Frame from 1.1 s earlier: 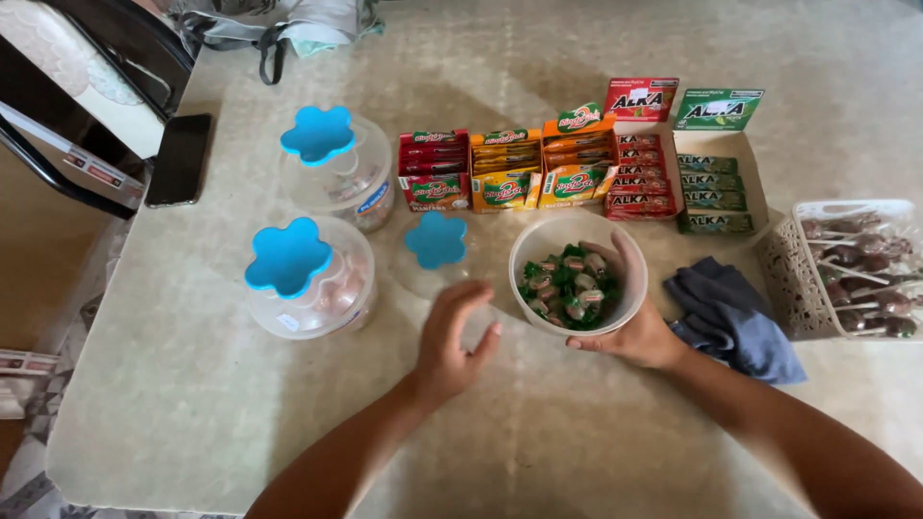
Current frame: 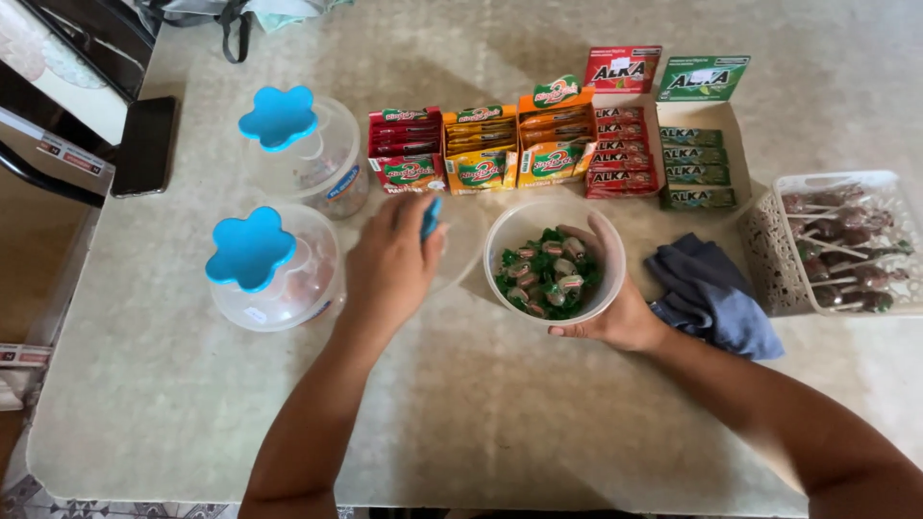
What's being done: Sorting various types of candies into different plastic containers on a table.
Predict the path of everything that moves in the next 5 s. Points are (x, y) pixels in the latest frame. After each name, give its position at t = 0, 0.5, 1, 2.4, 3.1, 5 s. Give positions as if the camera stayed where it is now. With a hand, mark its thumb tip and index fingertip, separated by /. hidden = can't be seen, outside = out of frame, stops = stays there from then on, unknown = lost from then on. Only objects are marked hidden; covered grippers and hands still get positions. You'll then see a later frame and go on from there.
clear plastic container of green-wrapped candies: (552, 265) (572, 275) (577, 281) (882, 71) (825, 104) (825, 104)
clear lid with blue flower knob: (430, 238) (561, 248) (573, 256) outside (880, 56) (880, 56)
left hand: (444, 230)/(437, 193) (582, 257)/(590, 205) (597, 271)/(611, 221) (453, 360)/(451, 328) (475, 368)/(480, 342) (483, 477)/(488, 479)
right hand: (550, 335)/(595, 213) (547, 337)/(574, 234) (554, 336)/(598, 231) (854, 117)/outside (886, 121)/(897, 109) (655, 314)/(649, 303)

